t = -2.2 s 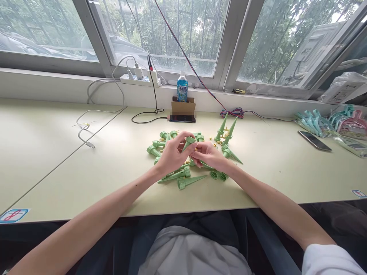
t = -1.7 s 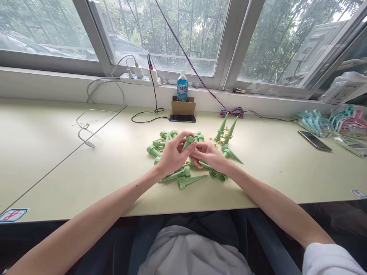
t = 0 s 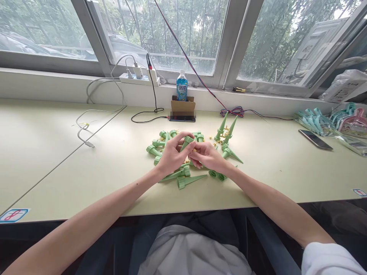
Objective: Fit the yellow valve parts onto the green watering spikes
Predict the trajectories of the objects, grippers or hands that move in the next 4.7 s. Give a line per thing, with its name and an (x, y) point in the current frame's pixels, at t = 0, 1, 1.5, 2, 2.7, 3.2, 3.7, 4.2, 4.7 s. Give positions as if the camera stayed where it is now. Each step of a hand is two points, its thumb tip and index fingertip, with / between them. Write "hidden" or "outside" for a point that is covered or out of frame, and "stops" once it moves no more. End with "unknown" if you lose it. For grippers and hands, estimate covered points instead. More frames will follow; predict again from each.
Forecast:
yellow valve part: hidden (194, 150) (192, 147) (192, 142) (192, 142) hidden hidden hidden (191, 135)
left hand: (198, 145)/(195, 140) (198, 144)/(194, 141) (196, 139)/(192, 138) (193, 136)/(187, 135) (192, 136)/(184, 136) (194, 137)/(180, 139) (193, 136)/(179, 139) (188, 133)/(181, 137) (188, 132)/(182, 133)
right hand: (187, 152)/(192, 159) (186, 152)/(192, 158) (185, 150)/(188, 155) (188, 147)/(189, 141) (190, 146)/(189, 141) (191, 144)/(191, 144) (188, 148)/(189, 144) (188, 148)/(190, 143) (191, 143)/(194, 142)

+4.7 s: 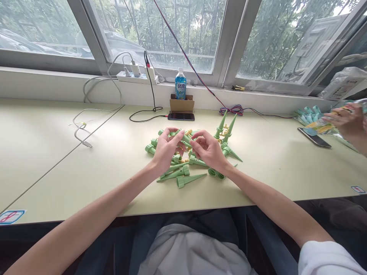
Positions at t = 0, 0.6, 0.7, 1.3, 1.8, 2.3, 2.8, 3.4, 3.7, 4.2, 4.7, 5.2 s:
left hand: (187, 131)/(181, 132) (194, 135)/(189, 136) (194, 134)/(190, 137) (196, 138)/(193, 138) (196, 138)/(193, 139) (198, 143)/(196, 145) (194, 139)/(193, 146) (193, 137)/(187, 149) (194, 137)/(189, 148) (191, 136)/(189, 145) stops
right hand: (190, 142)/(193, 141) (197, 135)/(199, 138) (198, 134)/(200, 137) (199, 132)/(202, 136) (200, 131)/(202, 136) (201, 131)/(202, 135) (198, 132)/(200, 137) (197, 134)/(197, 139) (196, 134)/(197, 140) (196, 135)/(197, 140) stops

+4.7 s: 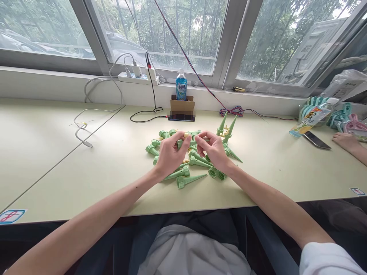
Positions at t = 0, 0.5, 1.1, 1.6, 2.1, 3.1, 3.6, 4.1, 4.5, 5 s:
left hand: (192, 137)/(189, 146) (191, 137)/(188, 146) (191, 139)/(187, 146) (191, 139)/(186, 147) (191, 139)/(186, 147) (189, 139)/(188, 140) (189, 138)/(188, 140) (176, 129)/(185, 137) stops
right hand: (196, 136)/(198, 141) (195, 138)/(198, 142) (195, 139)/(197, 143) (194, 139)/(197, 144) (194, 139)/(196, 146) (193, 142)/(196, 146) (189, 150)/(192, 154) (187, 153)/(188, 156) (186, 154)/(195, 158) (186, 153)/(194, 158)

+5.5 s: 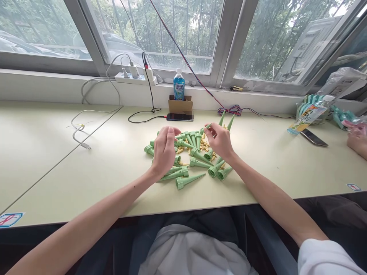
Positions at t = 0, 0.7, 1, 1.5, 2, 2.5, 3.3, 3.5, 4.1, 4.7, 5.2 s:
green watering spike: (195, 153) (195, 153) (195, 153) (195, 153) (195, 153) (194, 151) (193, 148) (195, 147) (189, 139) (181, 134) (182, 135)
left hand: (171, 128)/(181, 135) (174, 129)/(182, 137) (178, 130)/(184, 138) (180, 131)/(185, 138) (181, 132)/(185, 139) (183, 133)/(185, 141) (189, 140)/(188, 141) (189, 142)/(188, 139) (193, 143)/(192, 142) (186, 135)/(186, 139) (188, 136)/(186, 142)
right hand: (205, 129)/(204, 130) (206, 133)/(204, 136) (206, 131)/(208, 139) (207, 130)/(209, 123) (190, 146)/(190, 145) (187, 154)/(189, 147) (192, 144)/(193, 150) (195, 138)/(195, 143) (198, 137)/(196, 141) (191, 148)/(187, 148) (192, 154)/(186, 157)

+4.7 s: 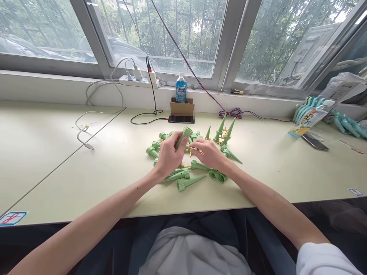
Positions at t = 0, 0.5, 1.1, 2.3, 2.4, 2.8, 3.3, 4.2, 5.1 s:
green watering spike: (183, 137) (185, 138) (186, 138) (187, 139) (187, 139) (187, 139) (189, 139) stops
yellow valve part: hidden (189, 149) (190, 148) hidden hidden hidden (204, 149) stops
right hand: (192, 150)/(188, 150) (194, 156)/(187, 158) (193, 157)/(189, 159) (194, 145)/(188, 145) (194, 144)/(190, 145) (194, 143)/(193, 141) stops

